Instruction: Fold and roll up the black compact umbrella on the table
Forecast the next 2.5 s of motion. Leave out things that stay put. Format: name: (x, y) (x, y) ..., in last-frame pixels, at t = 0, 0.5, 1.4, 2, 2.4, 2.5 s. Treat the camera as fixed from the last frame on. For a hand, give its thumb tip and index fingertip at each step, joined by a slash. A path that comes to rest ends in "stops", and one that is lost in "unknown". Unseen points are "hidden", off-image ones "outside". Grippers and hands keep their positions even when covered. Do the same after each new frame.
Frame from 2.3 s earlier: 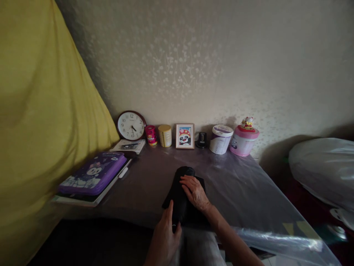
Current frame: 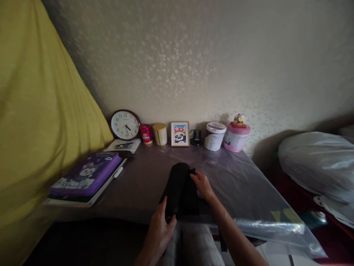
right hand: (191, 175)/(190, 175) (179, 172)/(179, 168) (181, 186)/(176, 183) (192, 176)/(186, 172) (196, 181)/(192, 179) (196, 181)/(192, 179)

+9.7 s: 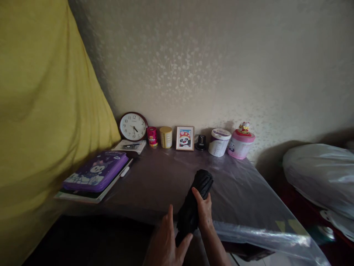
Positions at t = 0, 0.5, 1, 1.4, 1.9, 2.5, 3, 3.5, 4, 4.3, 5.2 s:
black compact umbrella: (193, 204) (189, 201) (186, 201) (182, 203) (174, 203) (173, 207) (172, 208) (172, 209) (173, 213) (174, 212) (184, 202)
left hand: (188, 235)/(174, 209) (189, 214)/(183, 194) (185, 210)/(183, 201) (175, 200)/(186, 217) (167, 198)/(179, 216) (172, 205)/(178, 204) (173, 211)/(175, 203) (176, 215)/(177, 200) (177, 220)/(177, 203) (177, 220)/(178, 205) (185, 227)/(176, 201)
right hand: (193, 188)/(197, 188) (187, 191)/(191, 189) (187, 191)/(190, 189) (194, 187)/(182, 194) (185, 206)/(182, 215) (188, 204)/(188, 210) (191, 207)/(189, 206) (186, 210)/(182, 210) (183, 211)/(179, 212) (182, 207)/(182, 202) (186, 177)/(190, 177)

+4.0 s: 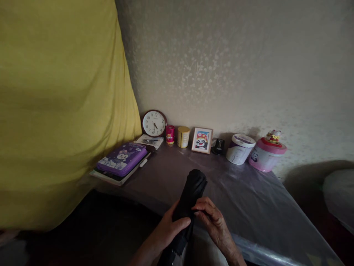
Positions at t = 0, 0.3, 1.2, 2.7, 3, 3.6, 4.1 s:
black compact umbrella: (186, 211) (186, 210) (196, 203) (197, 200) (193, 197) stops
left hand: (190, 219)/(190, 202) (190, 219)/(190, 204) (195, 228)/(188, 200) (199, 225)/(189, 198) (190, 219)/(183, 197) (186, 217)/(180, 195) (190, 217)/(186, 196)
right hand: (197, 212)/(192, 212) (195, 207)/(196, 202) (201, 179)/(205, 180) (203, 184)/(199, 183) (203, 186)/(203, 182) (190, 193)/(188, 194) (204, 197)/(202, 199)

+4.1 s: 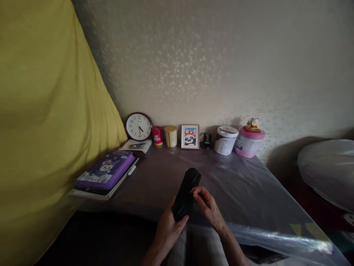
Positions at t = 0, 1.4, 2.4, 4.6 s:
black compact umbrella: (185, 195) (186, 197) (180, 200) (185, 175)
left hand: (185, 215)/(180, 195) (185, 216)/(181, 198) (166, 222)/(163, 199) (180, 201)/(173, 202)
right hand: (195, 194)/(194, 196) (198, 205)/(187, 200) (212, 203)/(204, 201) (225, 191)/(217, 188)

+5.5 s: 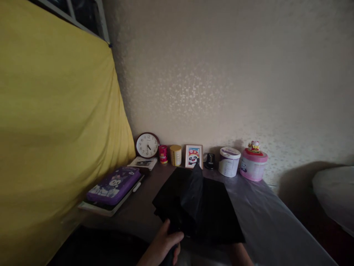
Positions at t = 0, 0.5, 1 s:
left hand: (183, 231)/(179, 231) (185, 243)/(184, 232) (183, 238)/(181, 228)

